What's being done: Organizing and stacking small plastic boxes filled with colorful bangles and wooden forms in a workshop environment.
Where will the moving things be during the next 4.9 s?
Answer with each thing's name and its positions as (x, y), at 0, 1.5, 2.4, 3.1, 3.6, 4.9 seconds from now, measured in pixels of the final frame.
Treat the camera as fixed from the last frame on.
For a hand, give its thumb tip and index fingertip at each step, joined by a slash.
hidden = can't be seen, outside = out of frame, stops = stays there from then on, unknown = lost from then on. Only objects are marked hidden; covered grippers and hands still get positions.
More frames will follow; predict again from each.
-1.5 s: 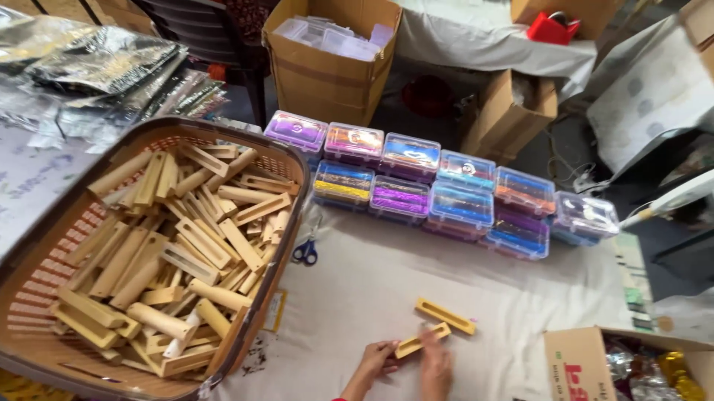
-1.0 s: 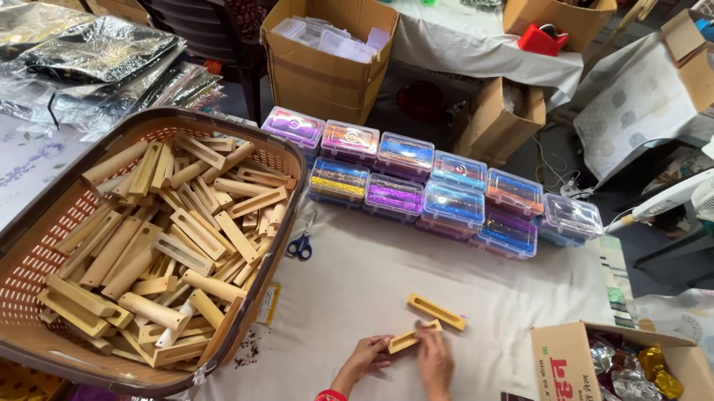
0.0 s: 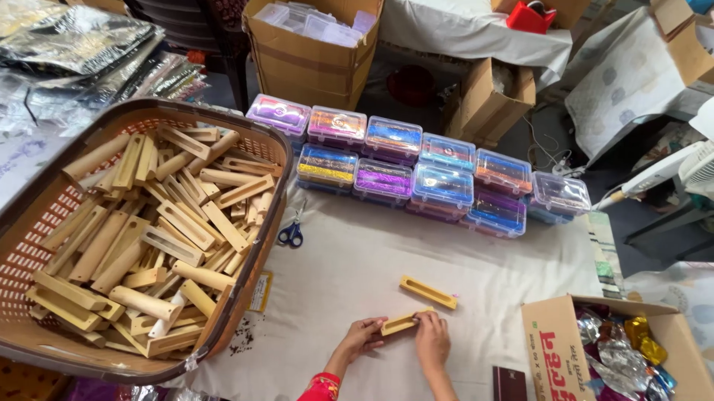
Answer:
floral cloth rag: (419, 317) (418, 313) (397, 318) (400, 310) (432, 311) (395, 320)
right hand: (420, 322)/(417, 317) (423, 319)/(419, 311) (395, 335)/(389, 317) (402, 328)/(394, 310) (433, 324)/(425, 305) (397, 341)/(387, 315)

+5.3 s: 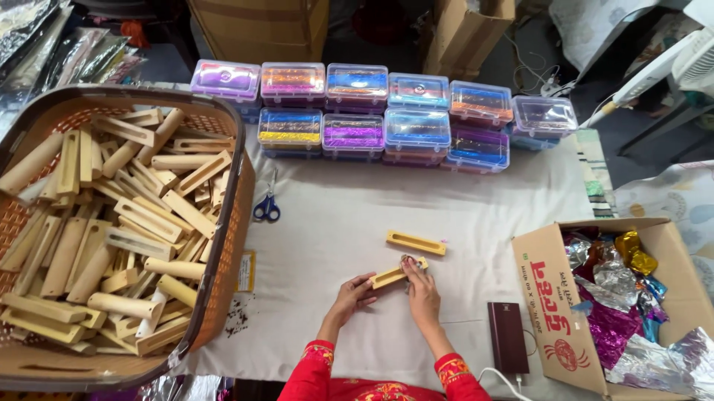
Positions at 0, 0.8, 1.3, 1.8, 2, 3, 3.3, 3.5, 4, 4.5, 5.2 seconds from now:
floral cloth rag: (409, 265) (401, 268) (418, 265) (422, 261) (390, 272) (417, 262) (382, 273) (398, 266) (384, 273) (383, 276) (394, 269)
right hand: (413, 283)/(405, 261) (408, 291)/(395, 266) (416, 282)/(406, 263) (421, 278)/(414, 257) (395, 290)/(385, 269) (421, 277)/(409, 257) (393, 293)/(378, 273) (406, 290)/(388, 267) (394, 294)/(377, 272) (391, 294)/(376, 273) (404, 290)/(386, 268)

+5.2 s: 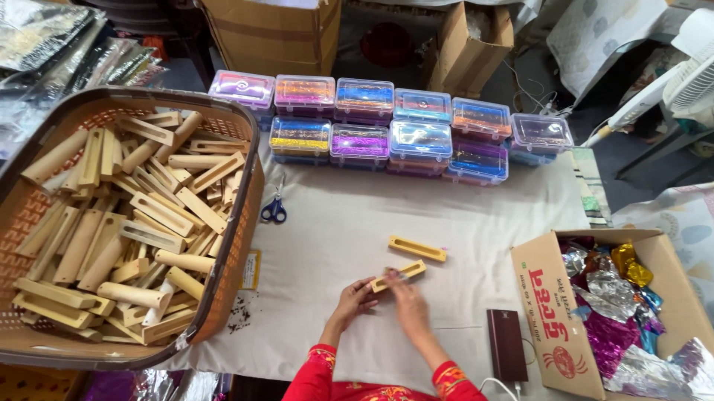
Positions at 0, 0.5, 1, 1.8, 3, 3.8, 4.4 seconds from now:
slotted wooden form: (398, 276) (401, 278) (400, 278) (398, 282) (406, 282) (383, 288) (428, 232)
floral cloth rag: (394, 275) (386, 285) (388, 284) (426, 268) (408, 283) (435, 284) (463, 259)
left hand: (370, 283)/(376, 279) (371, 287)/(377, 282) (370, 285)/(375, 280) (373, 287)/(378, 283) (376, 285)/(382, 282) (356, 290)/(358, 284) (418, 254)/(417, 230)
right hand: (404, 296)/(386, 274) (393, 307)/(378, 280) (392, 305)/(379, 281) (421, 292)/(412, 266) (402, 309)/(389, 283) (413, 298)/(408, 283) (443, 293)/(456, 272)

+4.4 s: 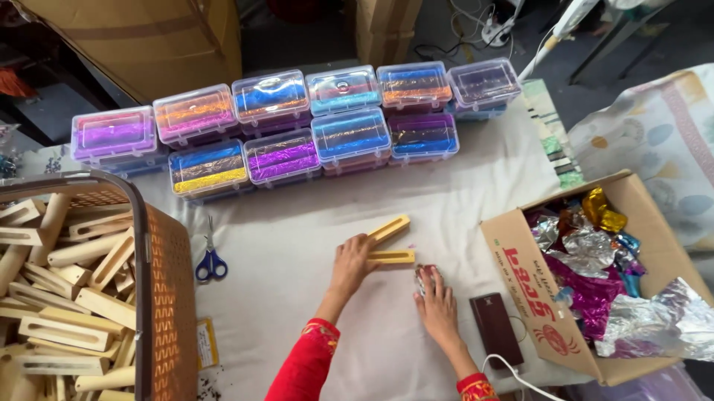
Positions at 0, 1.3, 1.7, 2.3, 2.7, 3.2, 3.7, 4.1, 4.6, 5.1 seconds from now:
slotted wooden form: (386, 232) (394, 319) stops
floral cloth rag: (423, 281) (352, 325) (365, 309) (350, 295) (347, 304) stops
clear box of teal, brown and blue bangles: (350, 135) (350, 135) (350, 135) (358, 155) (364, 246) (353, 261) stops
clear box of purple and brown bangles: (282, 156) (282, 156) (282, 156) (282, 156) (282, 156) (282, 156) (285, 157) (267, 249) stops
clear box of blue, brown and gold bangles: (209, 169) (209, 169) (209, 169) (209, 169) (209, 169) (209, 169) (209, 169) (209, 169) (208, 160) (302, 211)
left hand: (380, 264)/(372, 238) (353, 315)/(330, 288) (364, 305)/(363, 287) (365, 300)/(358, 289) (298, 297)/(293, 287) (268, 300)/(254, 287) (269, 297)/(255, 286) (276, 300)/(241, 291) stops
right hand: (416, 296)/(424, 269) (361, 288)/(356, 273) (383, 164)/(389, 159) (356, 168)/(361, 171) (363, 259)/(369, 255) (311, 262)/(323, 229) (301, 186)/(282, 155) (283, 284)/(265, 256) (239, 177)/(209, 160) (334, 224)/(310, 213)

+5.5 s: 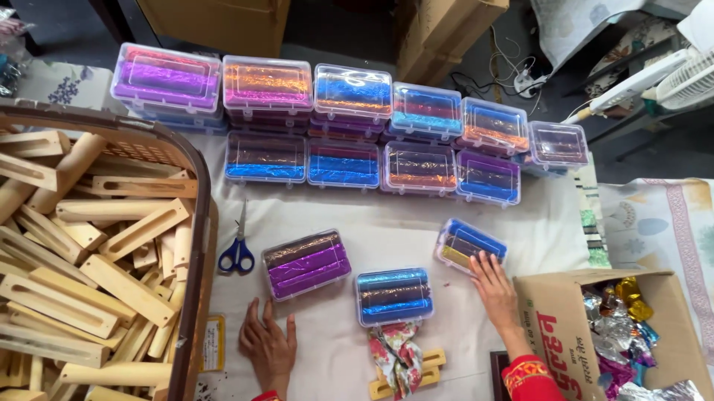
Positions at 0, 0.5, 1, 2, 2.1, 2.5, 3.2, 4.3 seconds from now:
clear box of brown and orange bangles: (419, 167) (421, 170) (402, 213) (393, 232) stops
clear box of purple, dark and blue bangles: (488, 177) (488, 177) (488, 177) (484, 191) (484, 197) (466, 244) (477, 247) (477, 247)
clear box of brown, blue and orange bangles: (353, 92) (353, 92) (353, 92) (353, 92) (353, 92) (353, 92) (360, 92) (319, 233)
right hand: (471, 280)/(475, 256) (415, 207)/(428, 164) (399, 240)/(393, 219) (462, 216)/(469, 183) (465, 225)/(471, 192) (443, 285)/(450, 239) (359, 134)/(357, 94) (290, 129)/(281, 78)

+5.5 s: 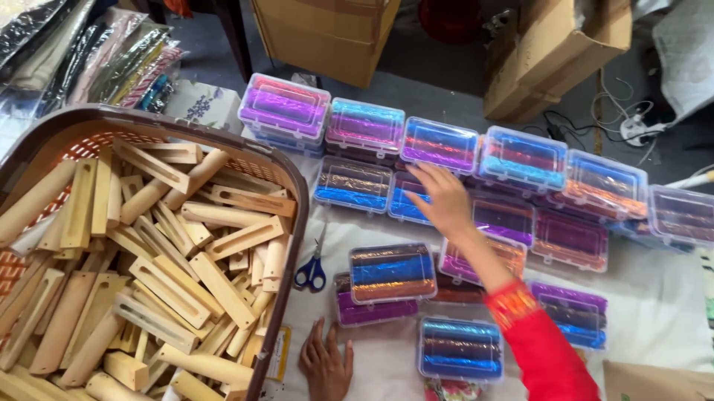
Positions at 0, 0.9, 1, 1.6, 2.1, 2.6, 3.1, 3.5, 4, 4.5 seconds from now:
clear box of purple and brown bangles: (375, 301) (375, 301) (375, 301) (375, 301) (375, 301) (371, 288) (375, 260) stops
clear box of orange and pink bangles: (483, 257) (483, 257) (483, 257) (483, 257) (483, 257) (483, 257) (483, 257) (477, 254) (463, 257) (457, 256)
larger clear box of purple and red bangles: (283, 107) (370, 193) (397, 239) (400, 285) (397, 268) (391, 263) (382, 246) stops
left hand: (348, 343)/(331, 325) (346, 341)/(331, 320) (345, 341)/(331, 321) (341, 338)/(326, 319) (347, 342)/(325, 316) (378, 302)/(327, 281) (376, 295)/(325, 277) (442, 326)/(432, 310) (446, 301)/(425, 286) (375, 325)/(365, 310)
right hand: (407, 194)/(411, 167) (385, 235)/(386, 213) (407, 280)/(408, 265) (406, 329)/(414, 297) (425, 314)/(446, 274) (412, 272)/(438, 246) (435, 253)/(440, 233) (470, 242)/(495, 220) (454, 249)/(477, 230) (563, 344)/(601, 375)

